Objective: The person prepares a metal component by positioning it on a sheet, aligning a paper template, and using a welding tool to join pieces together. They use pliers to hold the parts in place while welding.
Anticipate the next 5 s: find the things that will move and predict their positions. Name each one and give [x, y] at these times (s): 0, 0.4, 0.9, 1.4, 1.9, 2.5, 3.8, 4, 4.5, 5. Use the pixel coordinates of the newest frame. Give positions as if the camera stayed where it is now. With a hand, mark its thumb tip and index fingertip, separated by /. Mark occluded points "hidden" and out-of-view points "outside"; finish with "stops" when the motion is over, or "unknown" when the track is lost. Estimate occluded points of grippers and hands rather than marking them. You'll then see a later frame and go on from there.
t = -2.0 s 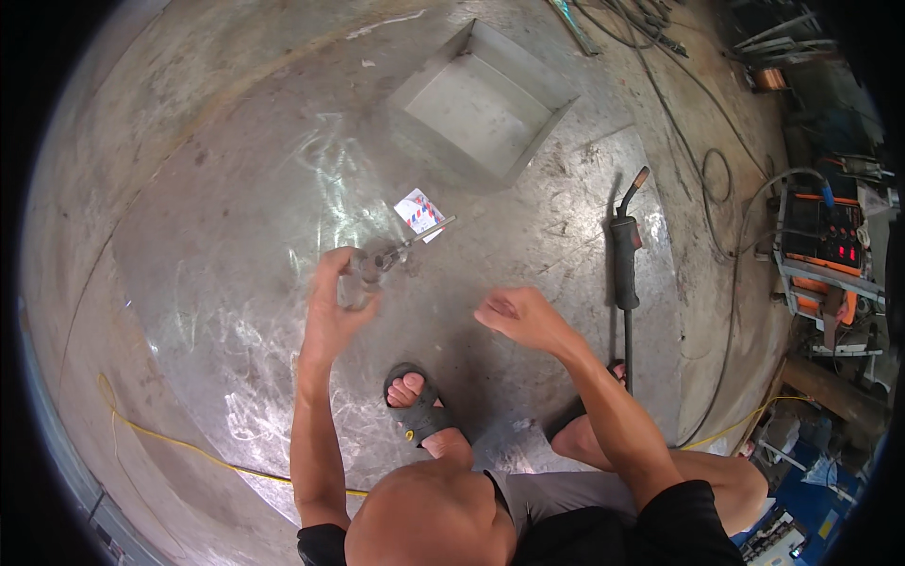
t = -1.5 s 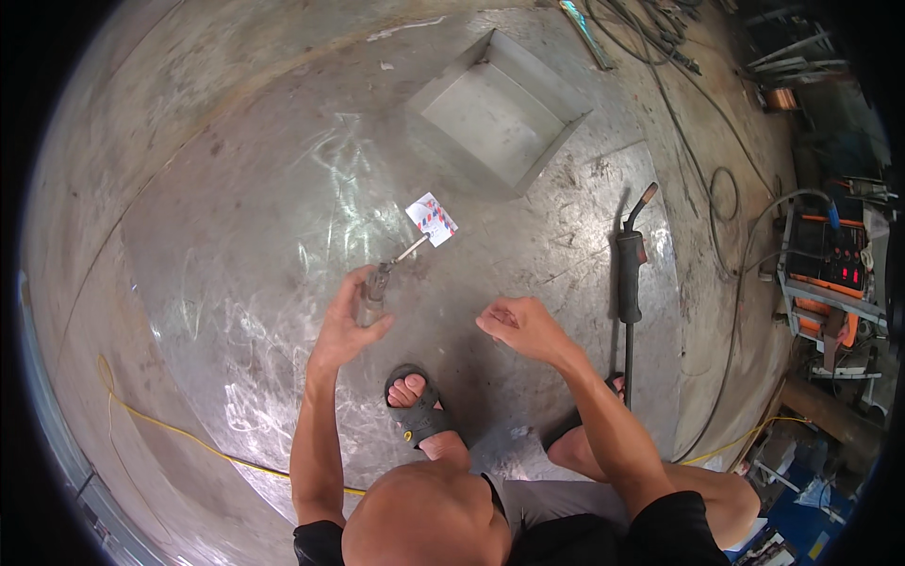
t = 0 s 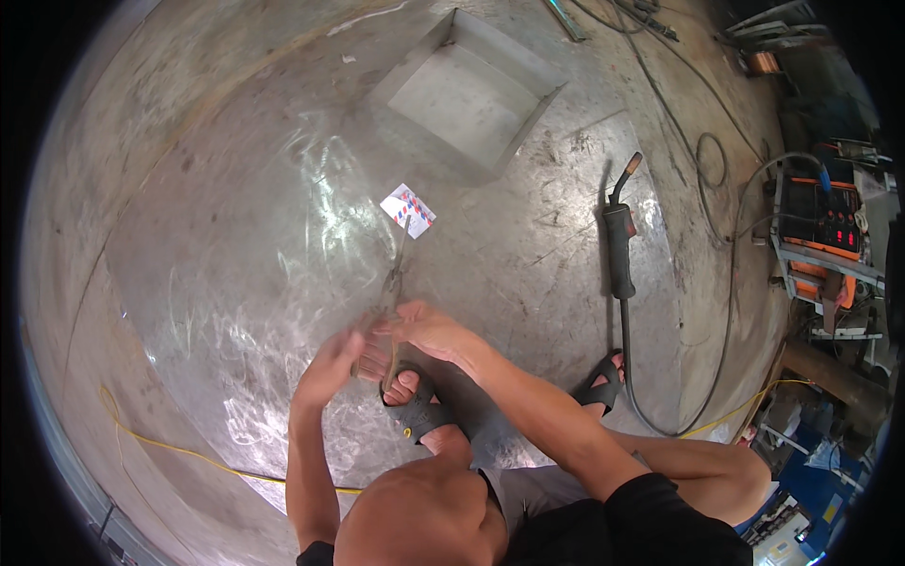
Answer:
metal pliers: [387, 308] [368, 309] [339, 300] [332, 298] [332, 295] [330, 298] [328, 300] [333, 291] stops
black welding torch: [618, 245] [618, 245] [618, 245] [623, 236] [394, 334] [373, 327] [402, 306] [396, 310] [386, 318] [377, 320]
thin metal rod: [404, 233] [388, 252] [365, 243] [364, 243] [361, 248] [362, 243] stops
left hand: [366, 341]/[377, 329] [380, 360]/[341, 323] [351, 348]/[313, 312] [337, 345]/[305, 304] [332, 341]/[303, 299] [327, 338]/[305, 295] [325, 337]/[297, 290] [323, 339]/[299, 293] stops
right hand: [385, 327]/[373, 321] [366, 322]/[353, 327] [567, 248]/[570, 245] [619, 250]/[653, 222] [457, 314]/[471, 276] [441, 307]/[455, 292] [431, 307]/[449, 293] [434, 306]/[445, 285] [441, 297]/[453, 281] [437, 300]/[453, 292]

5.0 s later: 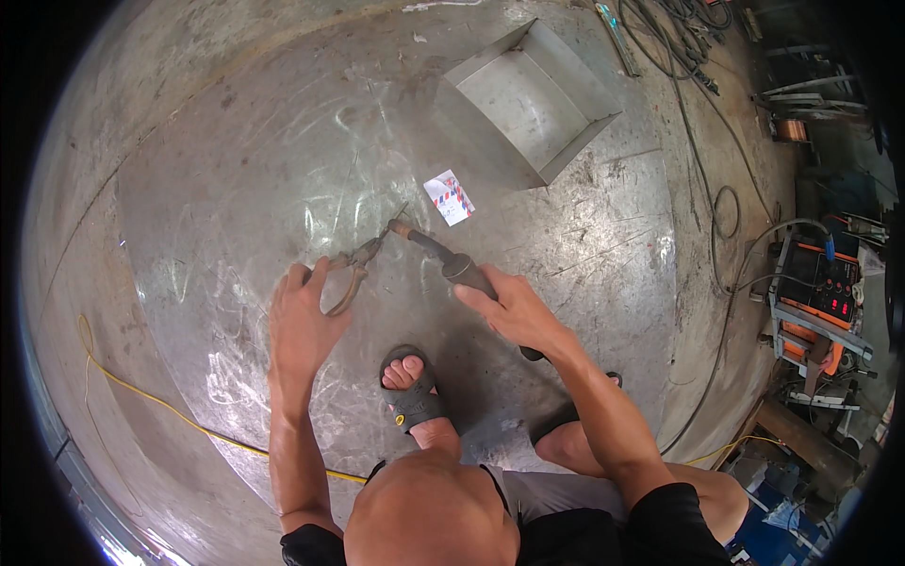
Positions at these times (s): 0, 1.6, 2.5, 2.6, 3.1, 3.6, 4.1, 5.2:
metal pliers: [353, 263] [344, 266] [342, 265] [342, 265] [342, 263] [342, 264] [342, 263] [335, 284]
thin metal rod: [397, 216] [392, 223] [389, 223] [390, 223] [390, 222] [391, 221] [390, 224] [383, 235]
left hand: [337, 308]/[324, 258] [335, 290]/[335, 265] [330, 284]/[331, 261] [329, 284]/[330, 261] [328, 284]/[331, 262] [327, 284]/[330, 261] [326, 285]/[329, 263] [317, 301]/[337, 301]
right hand: [460, 290]/[473, 286] [461, 290]/[478, 299] [458, 293]/[474, 299] [459, 292]/[474, 298] [456, 293]/[474, 297] [455, 292]/[474, 293] [474, 289]/[489, 278] [470, 306]/[485, 287]

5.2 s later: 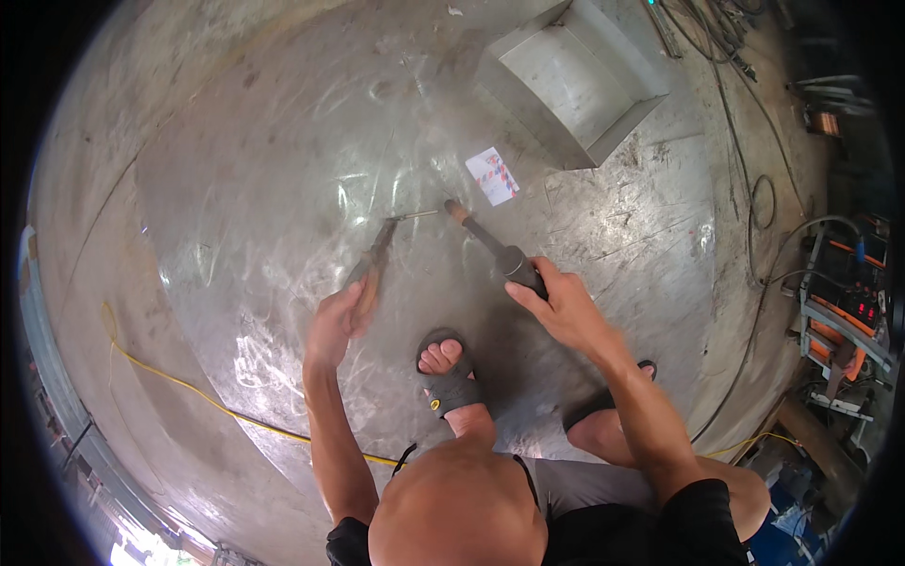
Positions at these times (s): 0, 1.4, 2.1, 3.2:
metal pliers: [369, 265] [432, 286] [486, 220] [483, 256]
black welding torch: [522, 272] [685, 250] stops
thin metal rod: [420, 214] [401, 206] [401, 206] [419, 206]
left hand: [350, 282]/[371, 281] [433, 312]/[426, 306] [453, 313]/[454, 320] [434, 318]/[433, 315]
right hand: [512, 289]/[526, 269] [675, 250]/[701, 233] [490, 239]/[519, 241] [482, 289]/[496, 290]

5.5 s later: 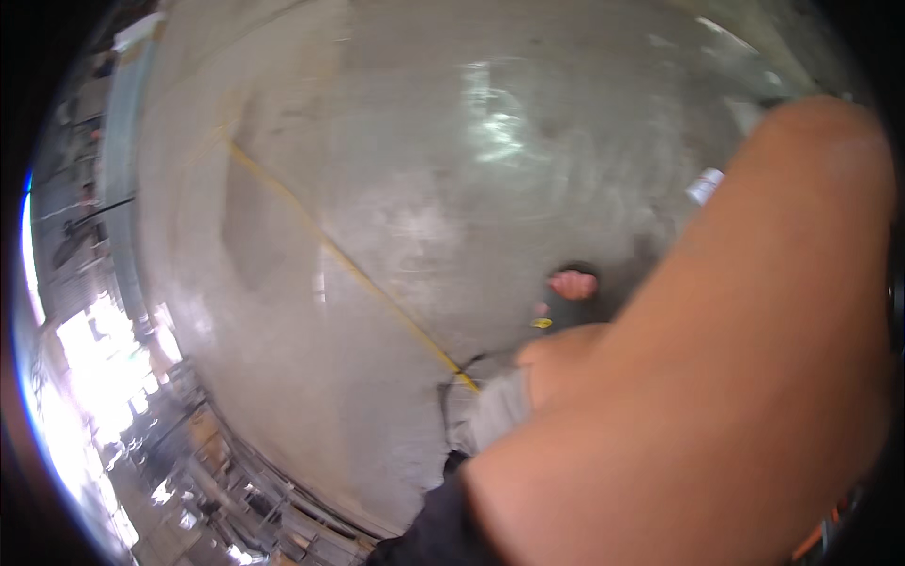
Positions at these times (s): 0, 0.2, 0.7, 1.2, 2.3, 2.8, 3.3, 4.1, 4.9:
metal pliers: hidden hidden [654, 276] [661, 281] [757, 299] [799, 258] [790, 223] [740, 246] [714, 257]
white paper with red and blue stripes: [704, 185] [704, 185] [704, 185] [704, 185] [704, 185] [704, 185] [704, 185] [704, 185] [673, 207]
thin metal rod: hidden hidden [659, 225] [672, 236] hidden hidden [795, 191] [784, 165] [784, 165]
right hand: [681, 303]/[687, 305] [664, 300]/[670, 306] [647, 288]/[646, 308] [655, 294]/[651, 311] [747, 316]/[742, 324] [796, 275]/[791, 293] [785, 233]/[783, 255] [741, 240]/[728, 269] [720, 258]/[704, 272]

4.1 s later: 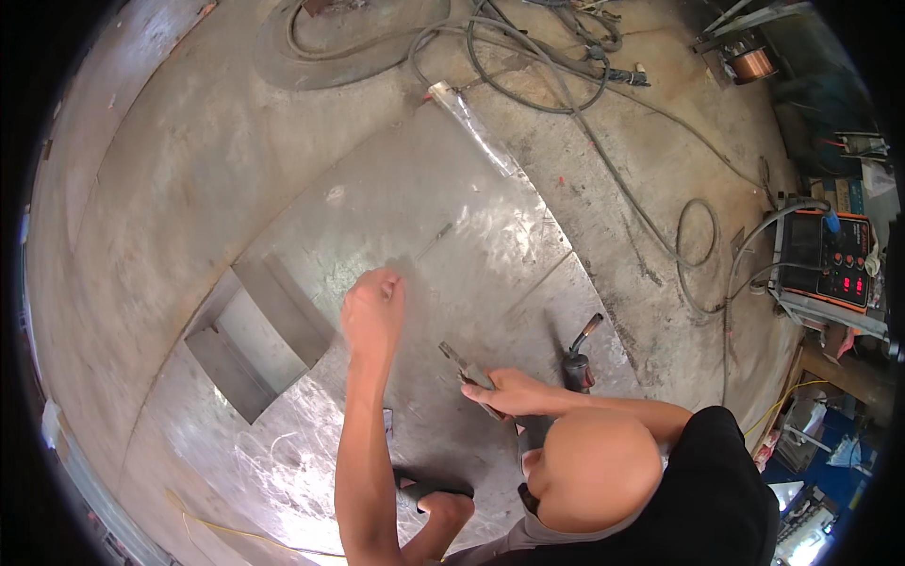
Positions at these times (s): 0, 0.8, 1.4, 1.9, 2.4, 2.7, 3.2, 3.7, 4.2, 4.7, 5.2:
metal pliers: [474, 375] [468, 395] [489, 379] [490, 382] [487, 385] [486, 385] [495, 384] [519, 371] [525, 271] [490, 203] [494, 206]
white paper with red and blue stripes: [387, 423] [389, 429] [402, 306] [407, 262] [426, 260] [423, 260] [428, 258] [454, 209] [457, 182] stops
thin metal rod: [436, 238] [436, 238] [436, 238] [436, 238] [436, 238] [436, 238] [436, 238] [467, 191] [470, 166] [465, 171] [460, 172]
left hand: [398, 287]/[392, 286] [391, 426]/[370, 415] [396, 307]/[385, 282] [390, 262]/[388, 244] [418, 275]/[414, 260] [419, 270]/[414, 260] [422, 263]/[418, 259] [448, 213]/[448, 203] [450, 184]/[450, 178] stops
right hand: [459, 389]/[483, 401] [464, 409]/[478, 404] [484, 395]/[498, 399] [484, 396]/[497, 397] [483, 400]/[495, 398] [480, 401]/[491, 399] [490, 402]/[502, 403] [515, 399]/[529, 378] [516, 300]/[537, 287] [480, 221]/[504, 213] [485, 222]/[516, 214]

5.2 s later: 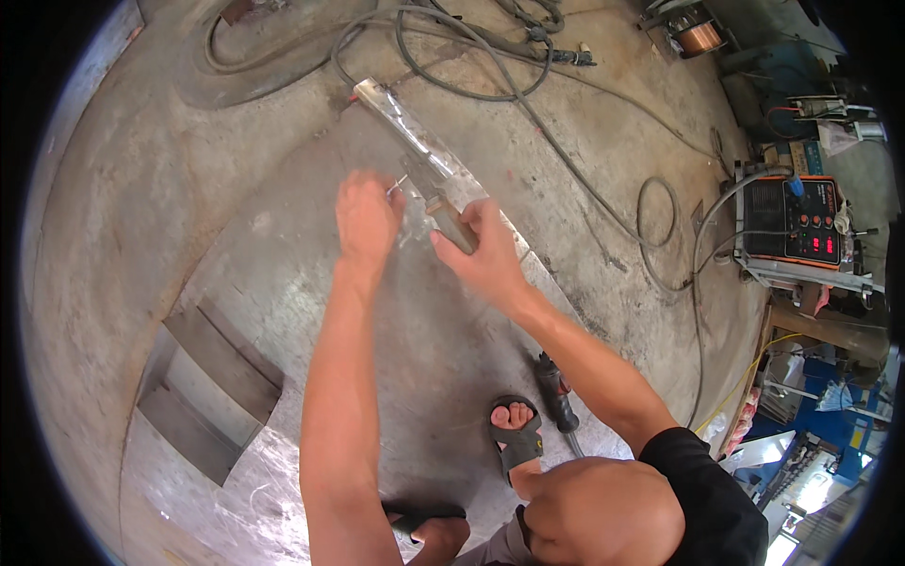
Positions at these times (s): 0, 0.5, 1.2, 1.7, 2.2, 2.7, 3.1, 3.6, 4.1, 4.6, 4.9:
metal pliers: [443, 214] [443, 204] [431, 196] [444, 207] [439, 203] [431, 201] [437, 202] [460, 176] [440, 198] [449, 230] [450, 252]
white paper with red and blue stripes: [392, 192] [395, 191] [397, 186] [392, 188] [387, 190] [391, 188] [394, 187] [400, 185] [399, 181] [395, 184] [365, 211]
thin metal rod: [402, 180] [407, 174] [405, 174] [413, 163] [407, 168] [406, 169] [411, 167] [415, 167] [414, 170] [412, 166] [402, 172]
left hand: [394, 194]/[391, 185] [393, 194]/[392, 188] [396, 188]/[393, 180] [395, 185]/[394, 180] [389, 185]/[384, 186] [392, 186]/[384, 179] [397, 187]/[393, 183] [402, 185]/[398, 181] [401, 187]/[399, 183] [399, 189]/[394, 183] [370, 213]/[363, 203]
right hand: [434, 233]/[468, 220] [441, 223]/[475, 215] [425, 206]/[456, 208] [440, 227]/[471, 224] [436, 221]/[468, 211] [429, 219]/[463, 206] [434, 221]/[467, 209] [449, 203]/[481, 201] [429, 221]/[463, 217] [444, 256]/[450, 263] [447, 280]/[453, 295]

